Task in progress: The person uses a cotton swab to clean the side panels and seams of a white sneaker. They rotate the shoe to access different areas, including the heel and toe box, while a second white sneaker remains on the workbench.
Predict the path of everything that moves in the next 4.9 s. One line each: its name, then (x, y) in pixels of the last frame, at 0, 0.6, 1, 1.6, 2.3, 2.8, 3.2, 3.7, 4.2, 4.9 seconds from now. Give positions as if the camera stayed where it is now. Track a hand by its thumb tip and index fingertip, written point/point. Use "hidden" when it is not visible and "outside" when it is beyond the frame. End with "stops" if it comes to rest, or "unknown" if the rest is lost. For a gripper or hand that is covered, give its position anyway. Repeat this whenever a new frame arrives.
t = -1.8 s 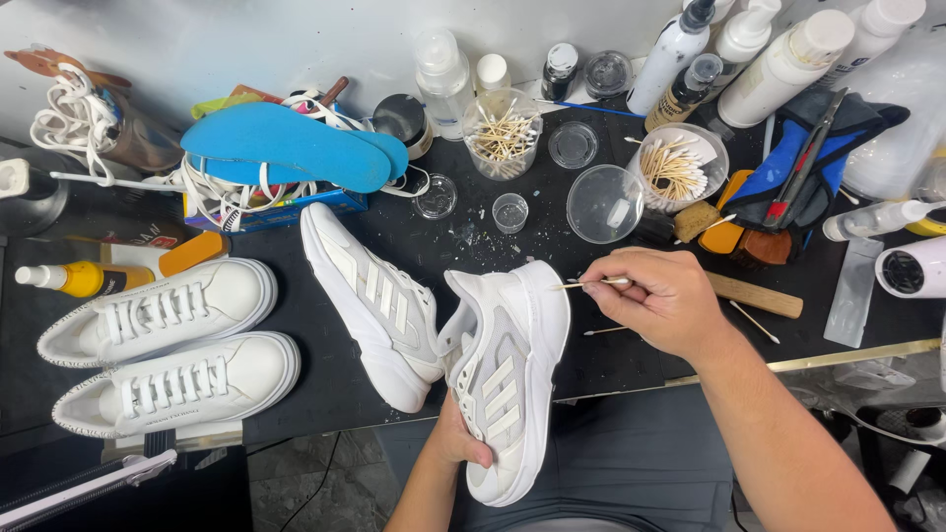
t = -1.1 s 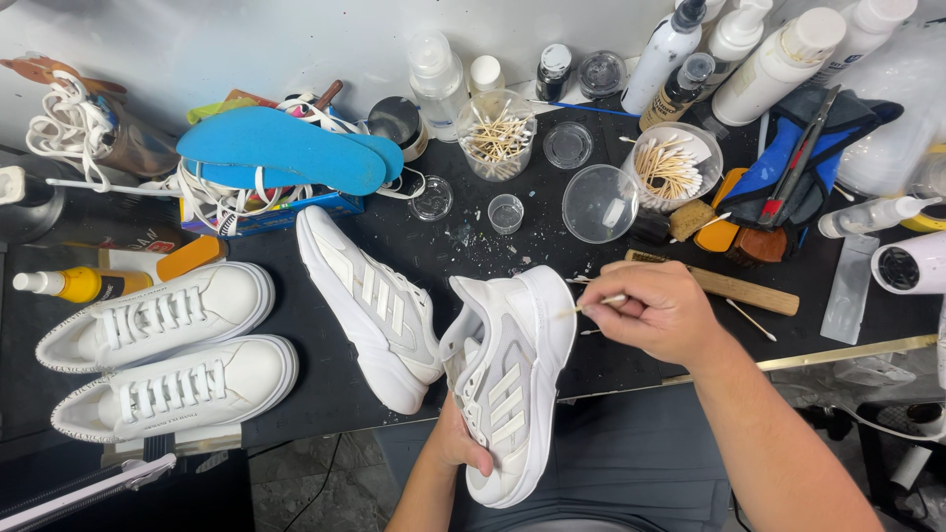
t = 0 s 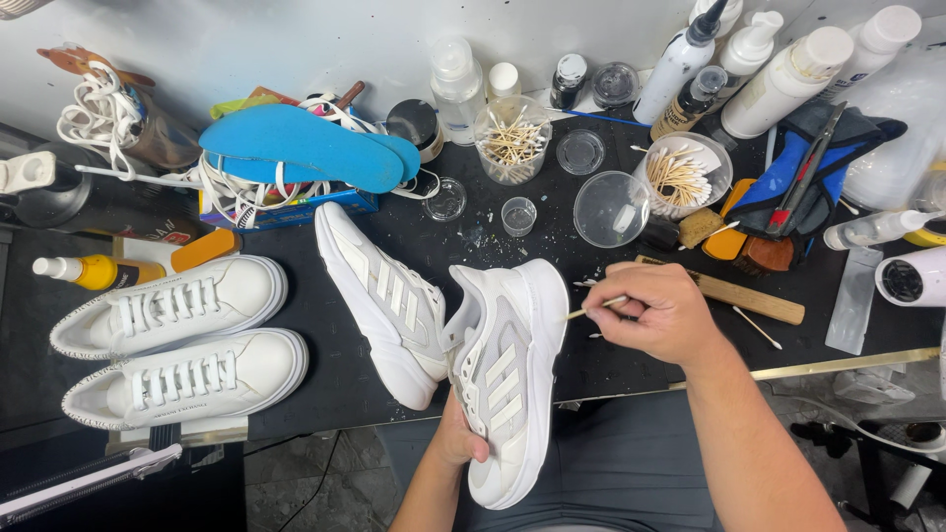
white three-stripe running sneaker: (510, 378) (502, 375) (496, 374) (493, 373) (488, 373) (503, 372) (499, 375) (494, 372) (513, 358) (544, 365)
wooden cotton swab: (594, 307) (588, 311) (583, 287) (571, 297) (572, 268) (574, 242) (576, 283) (567, 292) (555, 278) (588, 261)
left hand: (479, 452)/(499, 348) (473, 446)/(501, 344) (463, 447)/(493, 342) (463, 447)/(492, 344) (462, 446)/(487, 339) (472, 448)/(500, 342) (470, 452)/(497, 337) (465, 448)/(494, 341) (508, 414)/(505, 331) (554, 390)/(479, 265)
right hand: (593, 312)/(594, 305) (588, 318)/(587, 309) (586, 295)/(588, 285) (571, 304)/(572, 294) (520, 215)/(524, 215) (586, 240)/(581, 233) (584, 289)/(580, 277) (574, 292)/(572, 282) (571, 272)/(567, 262) (597, 264)/(587, 261)

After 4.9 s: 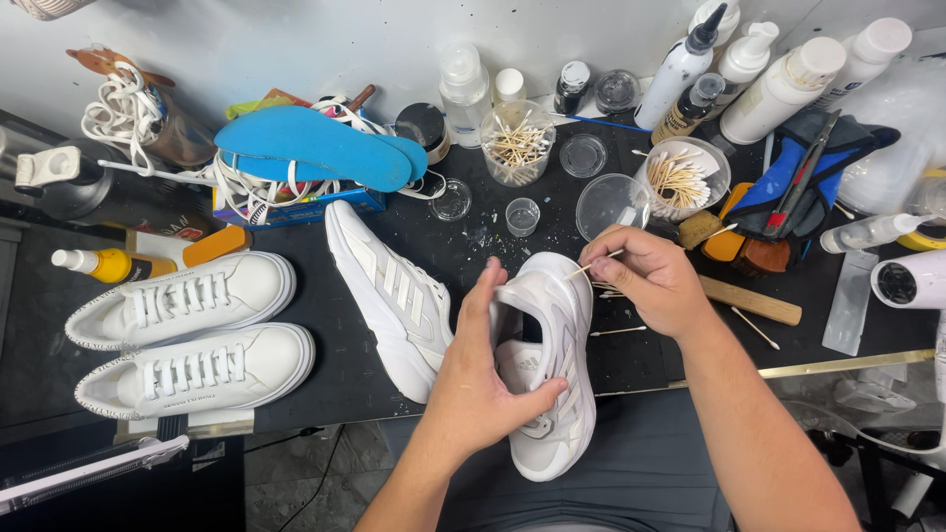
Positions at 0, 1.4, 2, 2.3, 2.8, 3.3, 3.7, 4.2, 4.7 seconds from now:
white three-stripe running sneaker: (550, 362) (521, 370) (523, 371) (523, 372) (523, 372) stops
wooden cotton swab: (594, 263) (573, 308) (585, 277) (583, 280) (581, 272) (594, 246) (581, 281) (582, 296) (572, 229)
left hand: (559, 387)/(488, 263) (508, 336)/(484, 278) (510, 343)/(484, 282) (511, 337)/(483, 279) (510, 337)/(482, 279) (509, 337)/(482, 280) (509, 337)/(481, 279) (509, 342)/(483, 281) (506, 336)/(475, 281)
right hand: (602, 265)/(593, 263) (584, 306)/(576, 295) (589, 281)/(585, 275) (583, 288)/(581, 279) (586, 279)/(587, 271) (592, 259)/(596, 256) (575, 291)/(575, 278) (573, 306)/(572, 292) (573, 235)/(574, 229)

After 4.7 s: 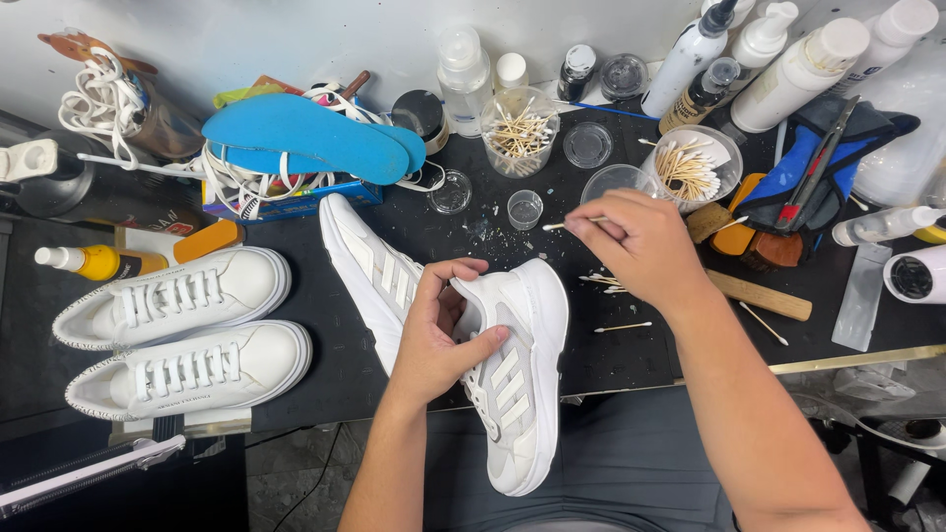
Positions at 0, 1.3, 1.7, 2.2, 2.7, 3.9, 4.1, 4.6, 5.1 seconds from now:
white three-stripe running sneaker: (517, 374) (520, 377) (521, 378) (520, 377) (521, 381) (543, 373) (544, 371) (559, 368) (577, 328)
wooden cotton swab: (575, 223) (574, 270) (578, 287) (574, 286) (591, 298) (623, 286) (642, 308) (589, 246) (600, 230)
left hand: (508, 335)/(475, 279) (505, 340)/(477, 283) (507, 340)/(476, 283) (506, 337)/(475, 281) (504, 340)/(478, 285) (514, 315)/(521, 292) (523, 278)/(525, 268) (547, 363)/(512, 356) (615, 382)/(584, 348)
right hand: (576, 230)/(577, 223) (569, 278)/(567, 269) (571, 291)/(569, 282) (573, 295)/(571, 284) (592, 298)/(588, 294) (643, 265)/(628, 277) (658, 297)/(652, 304) (566, 275)/(594, 248) (589, 262)/(602, 241)

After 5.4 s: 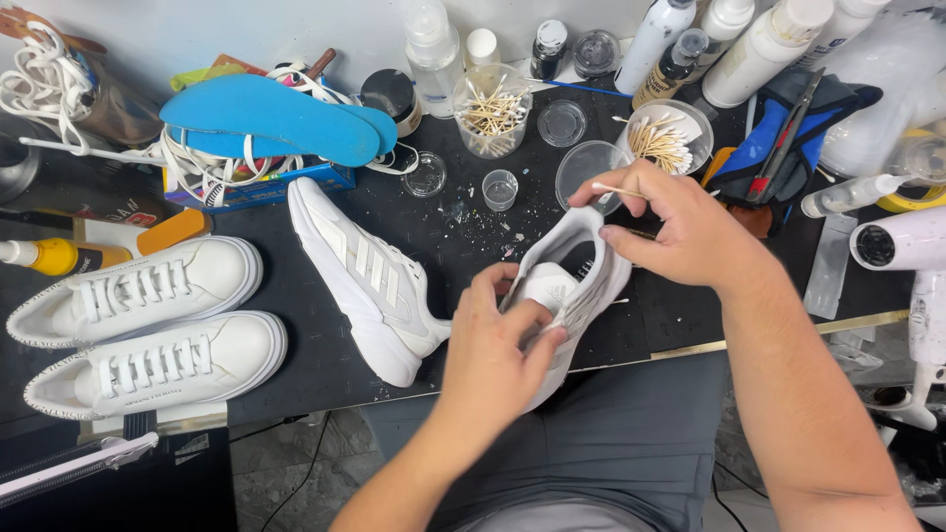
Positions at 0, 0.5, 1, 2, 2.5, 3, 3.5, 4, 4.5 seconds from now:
white three-stripe running sneaker: (569, 299) (567, 328) (609, 324) hidden hidden hidden hidden hidden hidden
white three-stripe running sneaker: (365, 282) (365, 282) (365, 282) (365, 282) (365, 282) (365, 282) (365, 282) (291, 292) (302, 318)
wooden cotton swab: (619, 191) (682, 244) (786, 248) hidden hidden (571, 170) hidden hidden hidden
left hand: (562, 334)/(546, 321) (540, 298)/(527, 296) (587, 285)/(573, 281) (396, 286)/(391, 269) (363, 298)/(344, 278) (351, 310)/(322, 282) (352, 293)/(335, 267) (295, 242)/(283, 210) (333, 273)/(305, 239)
right hand: (604, 235)/(642, 208) (682, 292)/(717, 267) (726, 318)/(784, 282) outside outside (590, 187)/(591, 164) (540, 224)/(538, 204) (593, 310)/(590, 295) (629, 197)/(635, 184)

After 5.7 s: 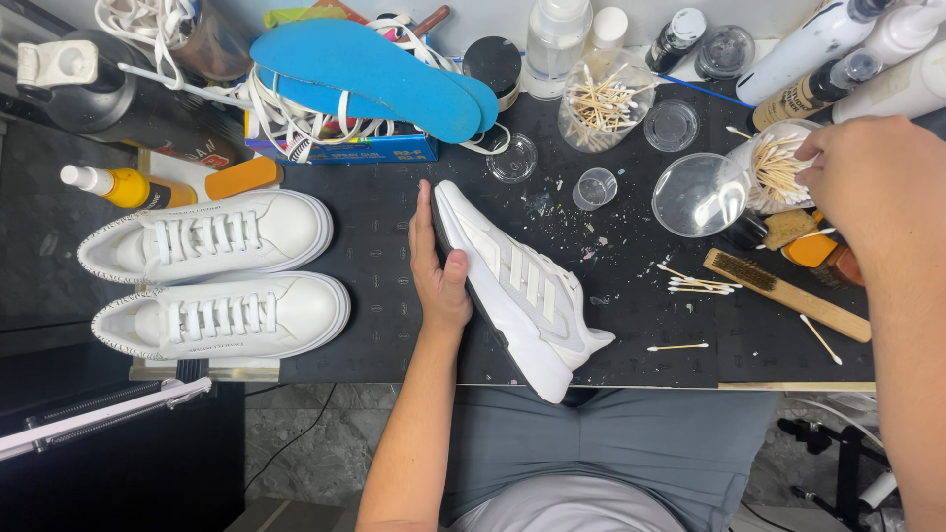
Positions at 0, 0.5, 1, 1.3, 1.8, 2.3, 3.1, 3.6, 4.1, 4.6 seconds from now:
white three-stripe running sneaker: (514, 293) (525, 294) (528, 304) (525, 309) stops
wooden cotton swab: hidden (675, 193) (601, 190) (613, 213) (549, 275) (545, 280) (542, 273) (545, 286) (542, 259) (542, 272)
left hand: (458, 252)/(424, 185) (467, 253)/(430, 182) (474, 266)/(448, 189) (485, 266)/(468, 189) (497, 266)/(476, 187) (496, 267)/(478, 187) (497, 267)/(478, 189) (495, 269)/(476, 189) stops
right hand: (809, 180)/(812, 162) (696, 212)/(695, 197) (609, 194)/(612, 192) (618, 228)/(629, 213) (540, 276)/(553, 272) (527, 285)/(542, 278) (527, 277)/(546, 270) (528, 288)/(542, 283) (533, 262)/(546, 259) (527, 275)/(541, 275)

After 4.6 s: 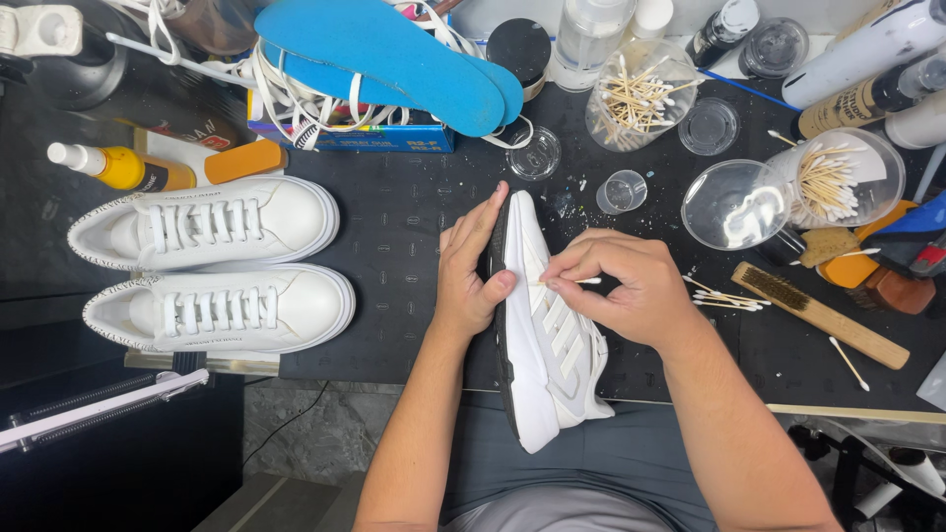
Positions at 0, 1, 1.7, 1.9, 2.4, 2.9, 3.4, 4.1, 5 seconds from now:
white three-stripe running sneaker: (550, 327) (535, 333) (539, 333) (538, 334) (539, 334) (537, 327) (542, 328) (535, 312) (533, 313)
wooden cotton swab: (569, 281) (554, 259) (569, 288) (566, 275) (570, 309) (671, 226) (652, 246) (625, 275) (575, 292)
left hand: (514, 278)/(500, 188) (497, 283)/(505, 195) (501, 284)/(508, 196) (500, 284)/(507, 197) (502, 284)/(509, 195) (490, 279)/(485, 191) (502, 278)/(490, 191) (493, 264)/(464, 184) (490, 263)/(464, 184)
right hand: (552, 282)/(568, 284) (530, 260)/(554, 259) (549, 295)/(575, 294) (557, 280)/(572, 281) (551, 321)/(571, 315) (665, 235)/(678, 229) (637, 185)/(622, 157) (624, 274)/(625, 269) (567, 295)/(567, 282)

